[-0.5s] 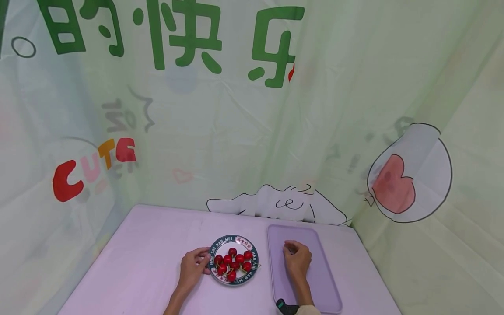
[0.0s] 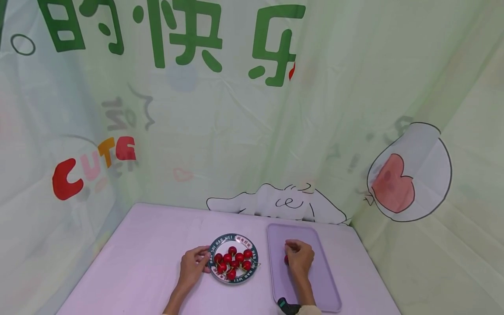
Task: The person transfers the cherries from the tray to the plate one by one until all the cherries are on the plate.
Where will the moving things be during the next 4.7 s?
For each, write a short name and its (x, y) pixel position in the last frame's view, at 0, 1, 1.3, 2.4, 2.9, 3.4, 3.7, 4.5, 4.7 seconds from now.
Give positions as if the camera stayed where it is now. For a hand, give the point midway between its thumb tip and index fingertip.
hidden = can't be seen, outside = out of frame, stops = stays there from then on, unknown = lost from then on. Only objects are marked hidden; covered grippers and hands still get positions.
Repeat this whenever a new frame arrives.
red cherry: (287, 260) (274, 251) (274, 250) (270, 247) (268, 246) (265, 245) (264, 245) (257, 245) (254, 244)
right hand: (298, 243) (295, 242) (295, 241) (292, 239) (290, 239) (287, 240) (285, 239) (278, 240) (276, 239)

